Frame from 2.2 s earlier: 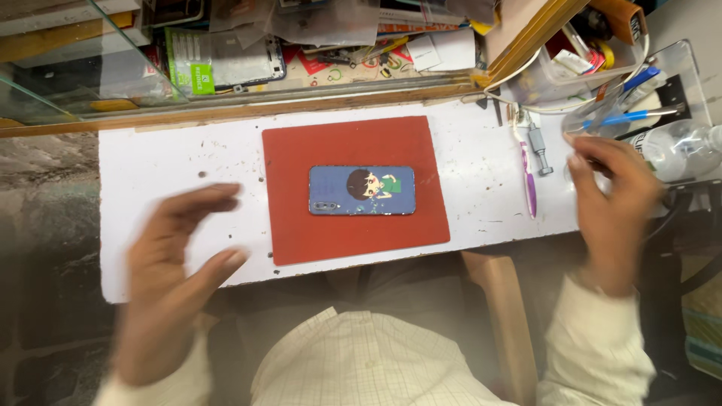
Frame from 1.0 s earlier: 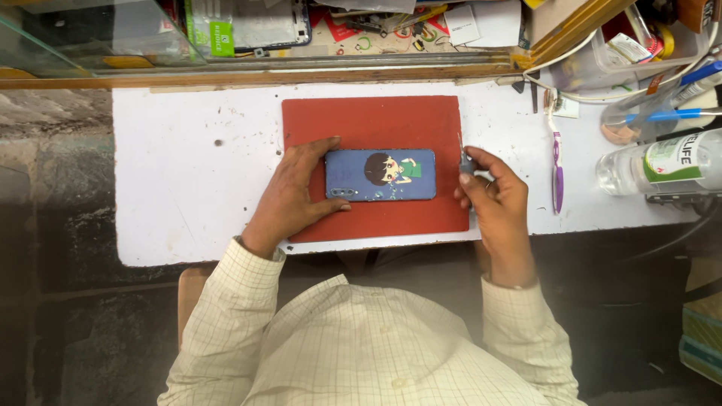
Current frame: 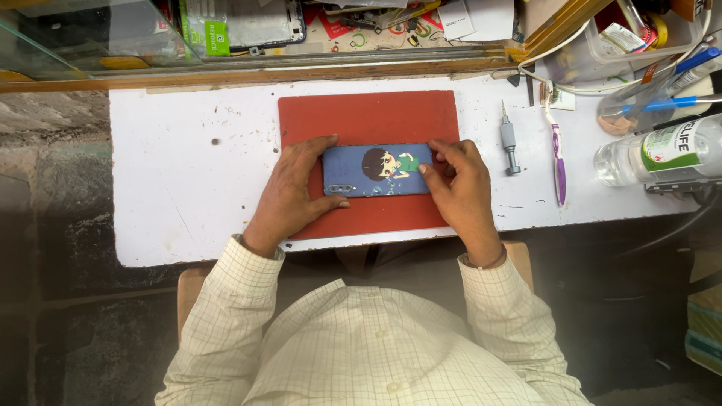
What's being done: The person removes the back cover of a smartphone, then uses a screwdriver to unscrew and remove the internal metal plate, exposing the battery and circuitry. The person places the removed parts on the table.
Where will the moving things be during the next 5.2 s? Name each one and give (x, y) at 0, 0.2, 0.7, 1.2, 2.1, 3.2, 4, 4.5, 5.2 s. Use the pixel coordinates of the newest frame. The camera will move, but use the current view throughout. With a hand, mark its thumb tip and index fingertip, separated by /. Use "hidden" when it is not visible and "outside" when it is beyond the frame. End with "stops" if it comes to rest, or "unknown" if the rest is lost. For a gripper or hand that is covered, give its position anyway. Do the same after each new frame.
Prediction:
smartphone body: (378, 171) (377, 172) (379, 170) (379, 171) (396, 187) (367, 189) (369, 185) (372, 191) (372, 193)
left hand: (348, 208)/(335, 140) (348, 208)/(336, 141) (359, 202)/(346, 158) (364, 199)/(346, 161) (388, 189)/(375, 179) (344, 171)/(337, 162) (331, 166)/(331, 156) (337, 159)/(319, 149) (341, 160)/(315, 144)
right hand: (422, 167)/(429, 142) (421, 167)/(429, 143) (420, 165)/(429, 140) (419, 164)/(428, 143) (417, 152)/(425, 137) (384, 185)/(382, 178) (386, 180)/(386, 178) (388, 183)/(382, 180) (387, 185)/(379, 179)

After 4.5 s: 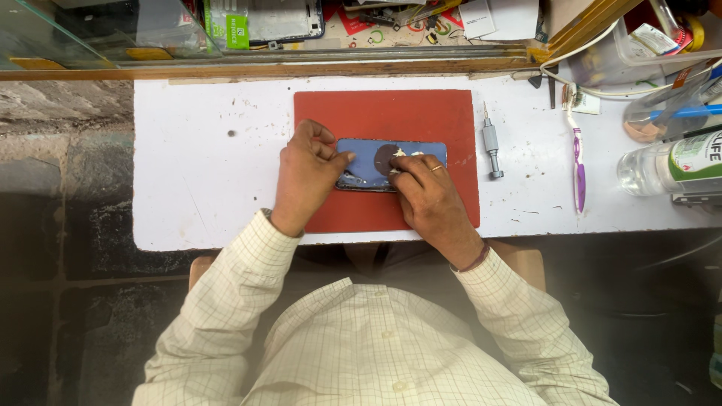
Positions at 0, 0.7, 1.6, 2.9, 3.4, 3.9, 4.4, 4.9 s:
blue cartoon back cover: (391, 164) (390, 165) (393, 166) (392, 168) (288, 153) (241, 134) stops
smartphone body: (384, 187) (382, 190) (392, 190) hidden (394, 169) (392, 164) stops
left hand: (351, 154)/(333, 144) (354, 155)/(330, 138) (367, 174)/(345, 142) (353, 171)/(344, 164) (266, 131)/(274, 126) (221, 107)/(249, 85) (277, 164)/(261, 119) (312, 200)/(290, 151)
right hand: (400, 180)/(394, 177) (399, 183)/(391, 176) (426, 163)/(442, 149) (431, 137)/(429, 138) (409, 151)/(405, 151) (424, 145)/(426, 142) (402, 179)/(412, 141) (406, 198)/(419, 129)

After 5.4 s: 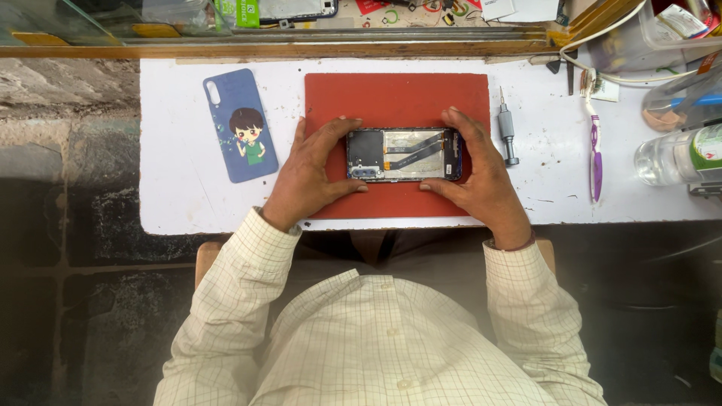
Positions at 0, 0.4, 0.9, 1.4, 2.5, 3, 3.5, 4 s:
grey precision screwdriver: (507, 126) (501, 123) (510, 128) (524, 168) (525, 162) (526, 158) (517, 153) (433, 183)
right hand: (420, 189)/(450, 112) (498, 137)/(518, 120) (510, 138)/(510, 135) (514, 170)/(530, 158) (517, 168)/(527, 157) (518, 170)/(530, 158) (509, 160)/(519, 145) (430, 191)/(452, 163)

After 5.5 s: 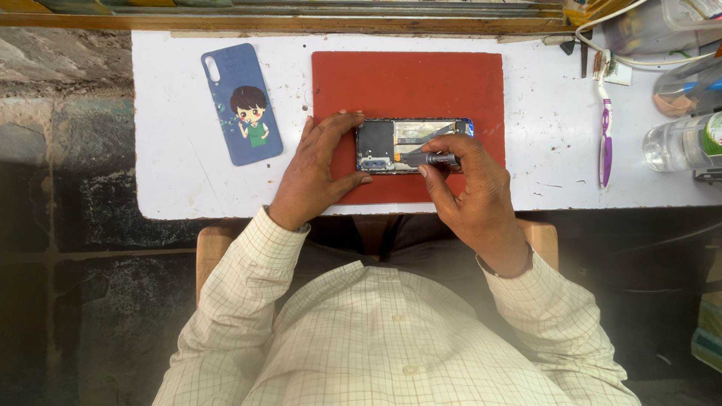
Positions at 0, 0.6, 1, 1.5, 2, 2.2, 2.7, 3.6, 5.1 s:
smartphone body: (413, 145) (400, 125) (400, 125) (399, 142) (408, 143) (406, 144) (406, 145) (408, 144) (414, 143)
grey precision screwdriver: (426, 159) (411, 122) (402, 130) (399, 134) (405, 143) (403, 149) (404, 144) (413, 143) (467, 156)
left hand: (371, 183)/(361, 119) outside outside (369, 185)/(361, 126) (370, 181)/(361, 117) (370, 181)/(359, 117) (370, 179)/(359, 115) (369, 180)/(359, 117) (308, 125)/(300, 126)
right hand: (421, 167)/(430, 145) (401, 135)/(412, 111) (390, 141)/(391, 129) (391, 141)/(402, 123) (396, 157)/(402, 130) (397, 159)/(389, 142) (398, 155)/(393, 142) (399, 159)/(404, 135) (465, 163)/(487, 156)

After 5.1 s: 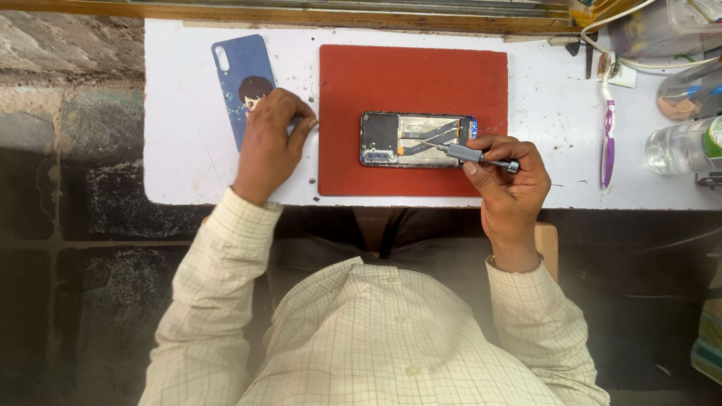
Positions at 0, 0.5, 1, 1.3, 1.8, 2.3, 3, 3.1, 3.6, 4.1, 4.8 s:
grey precision screwdriver: (472, 155) (479, 158) (484, 155) (477, 150) (441, 132) (440, 144) (432, 129) (427, 119) (408, 101) stops
left hand: (313, 118)/(305, 119) (299, 123)/(291, 122) (300, 83)/(303, 81) (347, 140)/(340, 99) (381, 177)/(371, 107) (381, 177)/(369, 106) (381, 178)/(367, 99) (380, 177)/(366, 95) (379, 174)/(355, 88) stops
right hand: (468, 161)/(491, 155) (476, 165)/(499, 158) (482, 164)/(505, 157) (474, 157)/(508, 135) (435, 137)/(456, 112) (437, 149)/(459, 125) (426, 132)/(438, 110) (418, 123)/(426, 98) (392, 112)/(394, 93) (397, 108)/(407, 88) (398, 115)/(405, 100)

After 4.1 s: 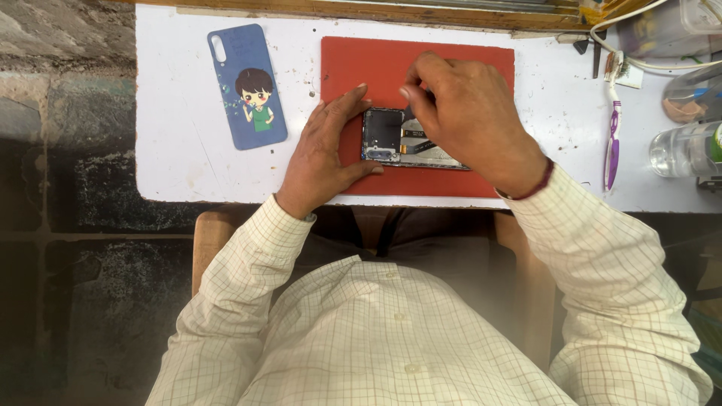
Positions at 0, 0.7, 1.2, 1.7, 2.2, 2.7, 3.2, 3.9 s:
grey precision screwdriver: (413, 101) (416, 104) (424, 102) (422, 108) (450, 128) (474, 134) (481, 144) (482, 151)
left hand: (383, 175)/(362, 86) (381, 174)/(360, 86) (382, 174)/(362, 86) (382, 175)/(362, 89) (381, 167)/(372, 110) (396, 128)/(391, 123) (390, 118)/(392, 118) (411, 127)/(399, 122)
right hand: (403, 105)/(414, 85) (404, 112)/(411, 97) (406, 110)/(419, 97) (406, 124)/(418, 99) (449, 141)/(452, 126) (472, 143)/(487, 133) (480, 152)/(494, 143) (483, 157)/(498, 151)

